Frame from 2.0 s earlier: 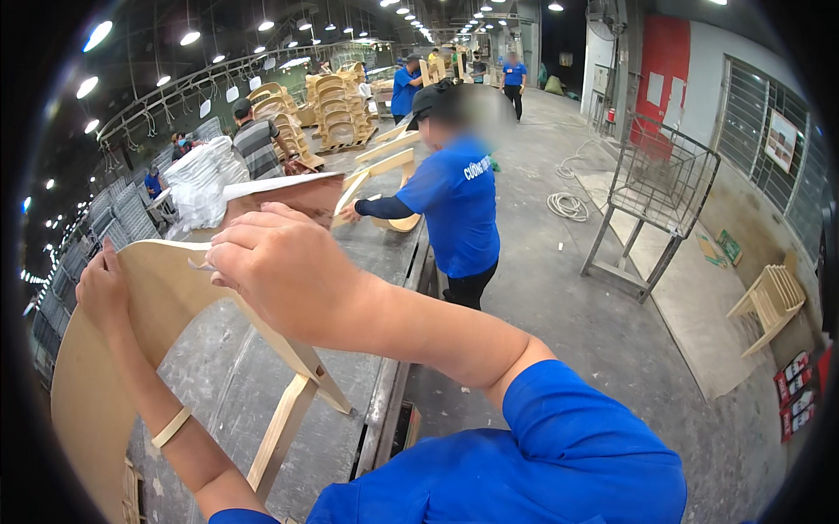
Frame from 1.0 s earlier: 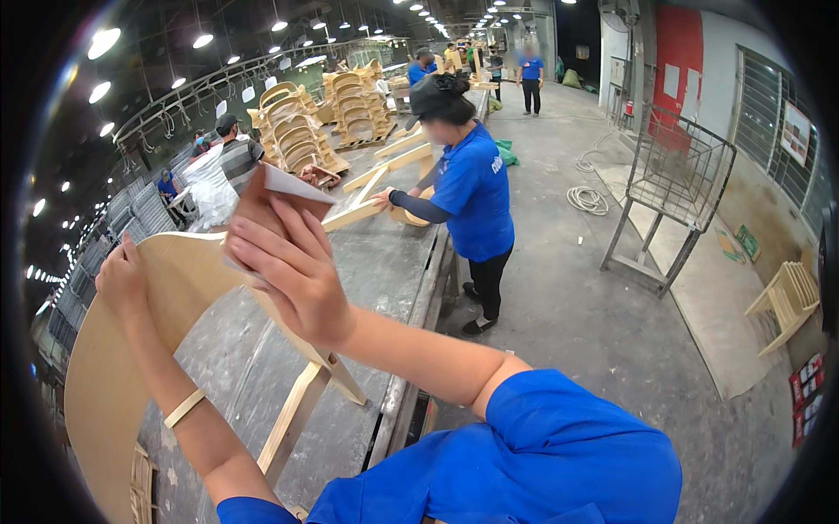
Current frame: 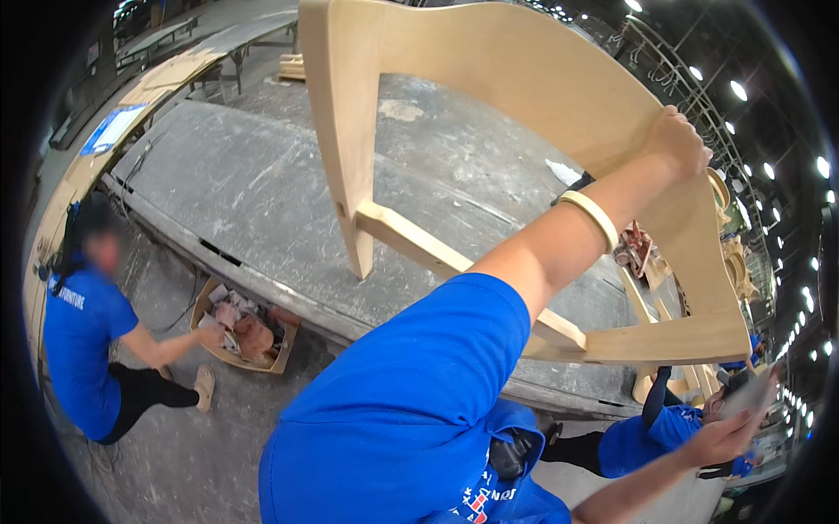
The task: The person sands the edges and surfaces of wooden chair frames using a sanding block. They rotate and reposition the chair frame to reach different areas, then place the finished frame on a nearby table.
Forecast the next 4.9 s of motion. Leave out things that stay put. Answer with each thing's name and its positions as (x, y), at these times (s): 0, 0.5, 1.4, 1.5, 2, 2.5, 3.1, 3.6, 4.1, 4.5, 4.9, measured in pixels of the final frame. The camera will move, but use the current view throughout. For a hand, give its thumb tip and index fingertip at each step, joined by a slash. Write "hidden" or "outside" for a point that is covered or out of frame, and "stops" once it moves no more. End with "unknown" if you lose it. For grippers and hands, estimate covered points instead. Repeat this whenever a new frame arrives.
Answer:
wooden chair frame with curved backrest: (564, 92) (576, 95) (561, 88) (549, 83) (567, 88) (559, 86) (563, 85) (607, 121) (598, 107) (612, 121) (681, 174)
folded sandpaper sheet: (750, 397) (738, 307) (745, 346) (720, 423) (689, 320) (705, 308) (704, 305) (704, 302) (705, 292) (699, 310) (693, 331)
left hand: (701, 155)/(679, 147) (699, 147)/(676, 140) (694, 145)/(672, 143) (694, 145)/(672, 143) (700, 210)/(702, 195) (698, 268)/(715, 257) (695, 266)/(716, 258) (603, 79)/(596, 59) (484, 23)/(466, 4) (472, 27)/outside (269, 87)/(190, 61)
right hand: (745, 387)/(761, 357) (744, 325)/(743, 298) (743, 378)/(739, 362) (729, 417)/(722, 402) (721, 322)/(713, 315) (724, 318)/(721, 309) (723, 317)/(722, 305) (719, 303)/(714, 310) (719, 293)/(715, 298) (712, 313)/(707, 317) (699, 337)/(695, 343)

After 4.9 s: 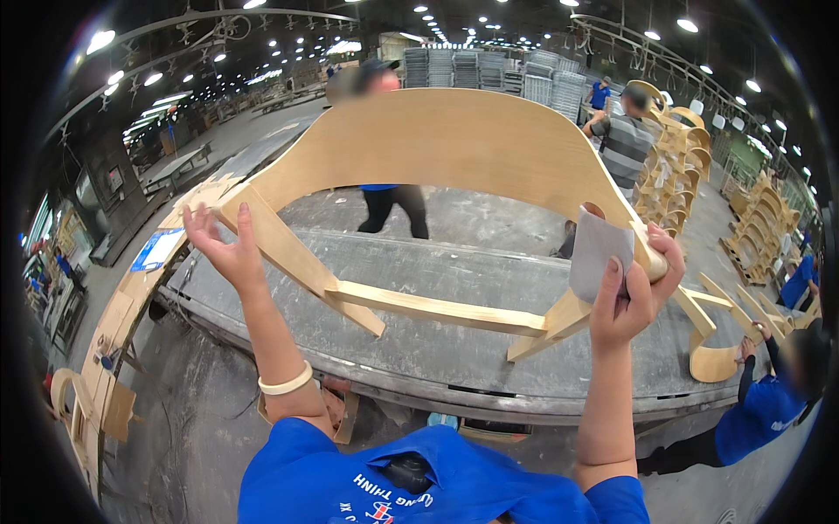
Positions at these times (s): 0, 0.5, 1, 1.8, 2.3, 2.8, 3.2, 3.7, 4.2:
wooden chair frame with curved backrest: (439, 139) (448, 141) (448, 152) (417, 216) (412, 237) (426, 265) (392, 282) (465, 247) (452, 252)
folded sandpaper sheet: (600, 255) (581, 278) (720, 302) (674, 395) (646, 263) (555, 229) (304, 211) (249, 258) (226, 379)
left hand: (243, 206)/(205, 200) (216, 255)/(243, 233) (214, 301)/(244, 255) (235, 414)/(255, 332) (271, 418)/(282, 360) (301, 423)/(292, 384) (297, 421)/(276, 391) (291, 391)/(287, 371) (282, 404)/(279, 373)
right hand: (609, 259)/(616, 268) (572, 304)/(594, 304) (708, 322)/(715, 281) (643, 347)/(648, 346) (606, 225)/(612, 234) (512, 237)/(516, 207) (301, 275)/(283, 251) (246, 354)/(244, 346) (234, 432)/(220, 426)

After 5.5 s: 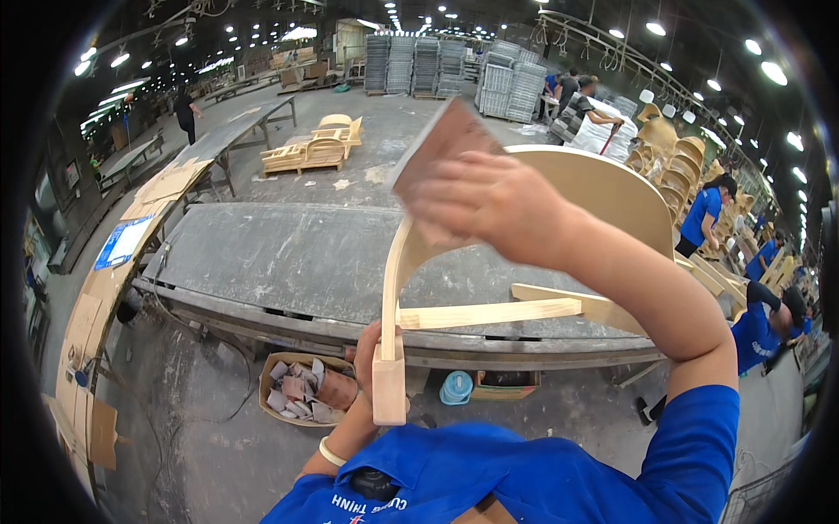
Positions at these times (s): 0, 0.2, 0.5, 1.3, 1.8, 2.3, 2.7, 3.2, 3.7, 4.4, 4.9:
wooden chair frame with curved backrest: (531, 190) (514, 210) (535, 192) (544, 192) (582, 200) (588, 203) (619, 166) (664, 173) (597, 136) (648, 145) (649, 140)
folded sandpaper sheet: (443, 155) (515, 143) (459, 150) (679, 280) (685, 302) (683, 319) (690, 343) (695, 305) (686, 254) (710, 209) (656, 220)
left hand: (417, 378)/(390, 328) (408, 373)/(388, 336) (393, 367)/(375, 335) (396, 352)/(367, 300) (398, 334)/(385, 292) (375, 313)/(381, 285) (364, 170)/(368, 161) (492, 49)/(491, 53) (497, 45)/(484, 40) (596, 232)/(597, 212) (579, 220)/(580, 192)
right hand: (464, 226)/(439, 211) (506, 185)/(485, 166) (468, 207)/(451, 196) (677, 290)/(674, 288) (673, 321)/(673, 323) (676, 334)/(677, 334) (688, 344)/(690, 338) (686, 318)/(689, 313) (678, 266)/(681, 256) (695, 210)/(699, 191) (643, 218)/(644, 194)

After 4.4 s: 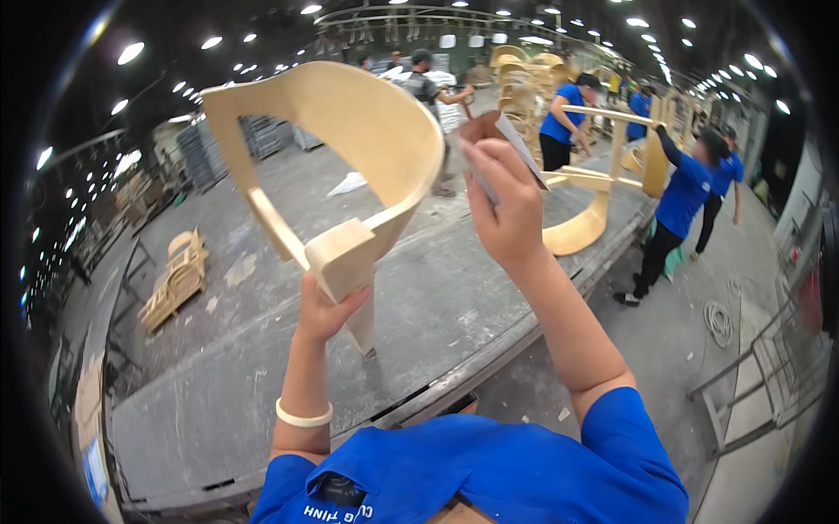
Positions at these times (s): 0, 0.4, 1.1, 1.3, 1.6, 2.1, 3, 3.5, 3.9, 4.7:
wooden chair frame with curved backrest: (367, 118) (375, 106) (401, 119) (409, 118) (408, 119) (409, 113) (381, 115) (369, 113) (366, 112) (382, 118)
folded sandpaper sheet: (501, 151) (415, 235) (469, 237) (451, 244) (461, 248) (458, 244) (457, 205) (459, 184) (462, 176) (464, 189)
left hand: (357, 295)/(345, 265) (328, 293)/(316, 251) (361, 303)/(357, 270) (358, 304)/(355, 271) (357, 307)/(351, 271) (322, 318)/(310, 279) (299, 309)/(296, 270) (292, 316)/(288, 276) (287, 324)/(282, 279) (274, 335)/(270, 281)
right hand: (473, 173)/(459, 138) (385, 252)/(358, 224) (432, 247)/(402, 220) (431, 262)/(400, 236) (443, 261)/(417, 239) (427, 270)/(405, 248) (418, 253)/(397, 230) (409, 246)/(391, 218) (414, 239)/(398, 213) (422, 232)/(407, 206)

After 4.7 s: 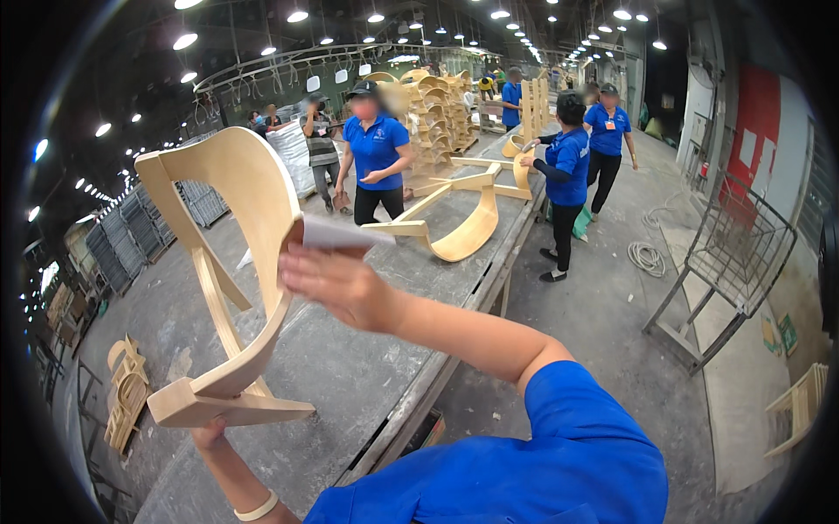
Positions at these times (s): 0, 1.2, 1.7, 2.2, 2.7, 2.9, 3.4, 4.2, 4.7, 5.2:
wooden chair frame with curved backrest: (256, 190) (327, 269) (405, 370) (355, 316) (293, 295) (283, 282) (285, 258) (280, 263) (268, 260) (277, 248)
folded sandpaper sheet: (334, 240) (376, 165) (523, 212) (481, 180) (406, 170) (392, 159) (380, 143) (382, 144) (358, 148) (356, 146)
left hand: (223, 423)/(203, 374) (197, 420)/(193, 384) (194, 361)/(209, 356) (221, 326)/(230, 336) (216, 319)/(222, 317) (199, 303)/(201, 304) (244, 343)/(235, 349) (248, 352)/(221, 348) (243, 351)/(215, 345) (203, 339)/(168, 336)
right hand: (310, 291)/(288, 272) (363, 183)/(350, 168) (535, 194)/(500, 185) (511, 174)/(491, 161) (439, 149)/(427, 166) (423, 133)/(415, 167) (411, 122)/(407, 143) (411, 119)/(397, 130) (386, 123)/(383, 156) (387, 124)/(384, 158)

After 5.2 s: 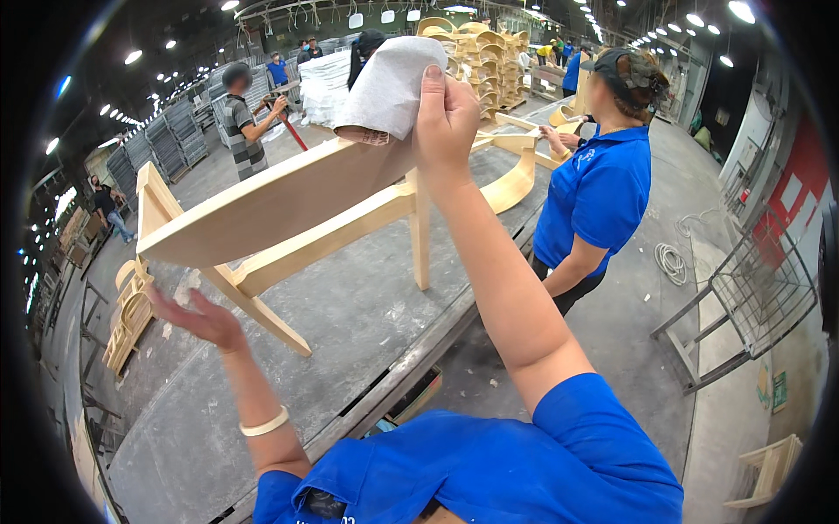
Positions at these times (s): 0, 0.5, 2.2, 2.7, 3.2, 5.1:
wooden chair frame with curved backrest: (275, 203) (291, 197) hidden hidden hidden hidden
folded sandpaper sheet: (387, 92) (384, 93) (503, 198) (518, 150) (442, 185) hidden
left hand: (193, 290)/(157, 286) (180, 206)/(178, 222) unknown
right hand: (430, 71)/(420, 110) (426, 73)/(422, 114) (495, 175)/(508, 173) (510, 134)/(512, 127) (428, 177)/(425, 168) (510, 253)/(524, 236)

